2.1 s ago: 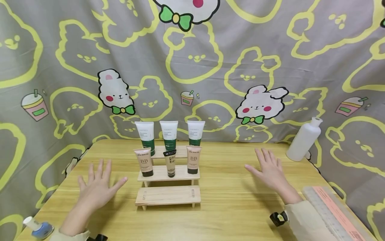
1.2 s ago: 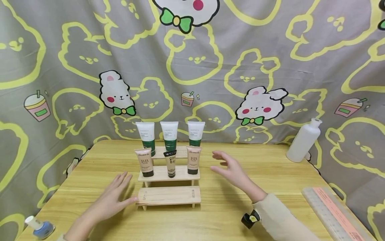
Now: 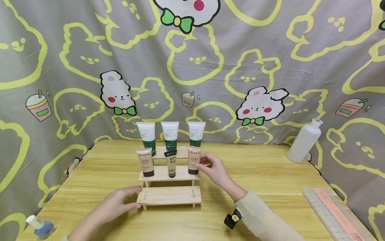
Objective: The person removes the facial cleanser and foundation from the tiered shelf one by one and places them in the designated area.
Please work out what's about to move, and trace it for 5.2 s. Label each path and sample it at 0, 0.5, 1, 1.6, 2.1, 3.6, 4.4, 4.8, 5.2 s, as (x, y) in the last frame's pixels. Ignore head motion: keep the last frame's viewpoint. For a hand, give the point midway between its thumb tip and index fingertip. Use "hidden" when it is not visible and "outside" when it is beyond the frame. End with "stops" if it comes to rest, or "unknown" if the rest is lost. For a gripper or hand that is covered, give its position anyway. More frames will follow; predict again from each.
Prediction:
pink BB cream tube: (194, 161) (205, 162) (223, 155) (221, 158) (221, 162) (223, 166) stops
right hand: (197, 163) (208, 164) (226, 158) (224, 159) (223, 163) (224, 154) (185, 164) (174, 165) (172, 166)

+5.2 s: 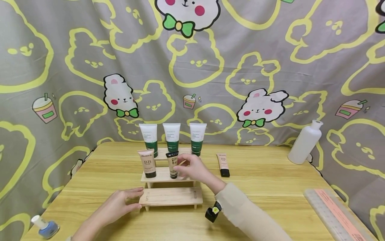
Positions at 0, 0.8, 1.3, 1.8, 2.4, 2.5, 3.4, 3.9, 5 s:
slim beige and black foundation tube: (173, 165) (183, 163) (208, 158) (234, 156) (246, 160) (247, 161) (248, 164) stops
right hand: (173, 167) (184, 165) (209, 161) (235, 157) (248, 160) (249, 160) (248, 164) (249, 164) (255, 155)

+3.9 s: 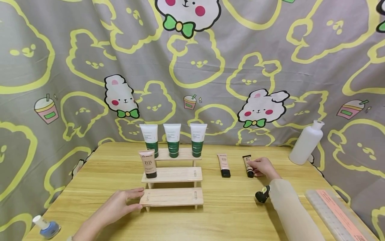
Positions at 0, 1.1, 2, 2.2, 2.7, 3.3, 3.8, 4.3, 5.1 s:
pink BB cream tube: (149, 164) (149, 164) (149, 164) (149, 164) (149, 164) (149, 164) (149, 164) (153, 164) (196, 154)
right hand: (250, 165) (256, 156) (211, 149) (195, 155) (164, 169) (150, 169) (150, 169) (154, 169) (197, 160)

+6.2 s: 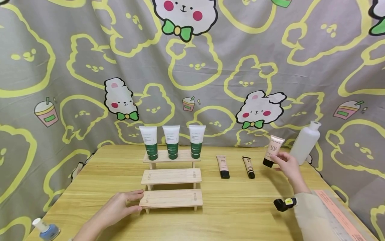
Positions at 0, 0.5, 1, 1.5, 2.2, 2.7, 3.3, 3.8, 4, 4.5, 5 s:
pink BB cream tube: (273, 151) (275, 160) (273, 165) (272, 168) stops
right hand: (275, 155) (279, 163) (277, 168) (277, 169) (280, 169) (281, 169) (263, 146) (230, 140) (216, 141) (201, 144) (199, 142)

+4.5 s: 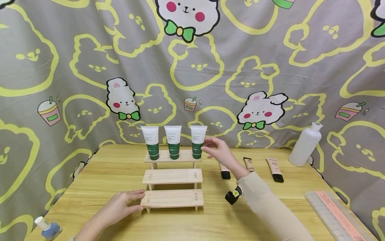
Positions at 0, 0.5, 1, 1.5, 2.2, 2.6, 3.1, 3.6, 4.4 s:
white and green facial cleanser tube: (198, 142) (198, 142) (198, 142) (210, 145) (225, 174) (228, 193) (231, 204) (232, 207) (232, 208)
right hand: (202, 145) (201, 142) (201, 143) (213, 147) (229, 175) (232, 194) (233, 203) (235, 205) (239, 196)

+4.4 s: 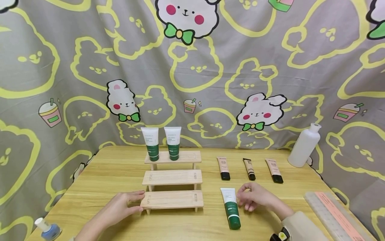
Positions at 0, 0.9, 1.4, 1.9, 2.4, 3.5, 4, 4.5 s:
white and green facial cleanser tube: (173, 143) (173, 143) (173, 143) (173, 144) (173, 143) (218, 152) (240, 171) (255, 191)
right hand: (238, 197) (207, 148) (185, 132) (179, 130) (179, 131) (227, 139) (249, 156) (260, 176)

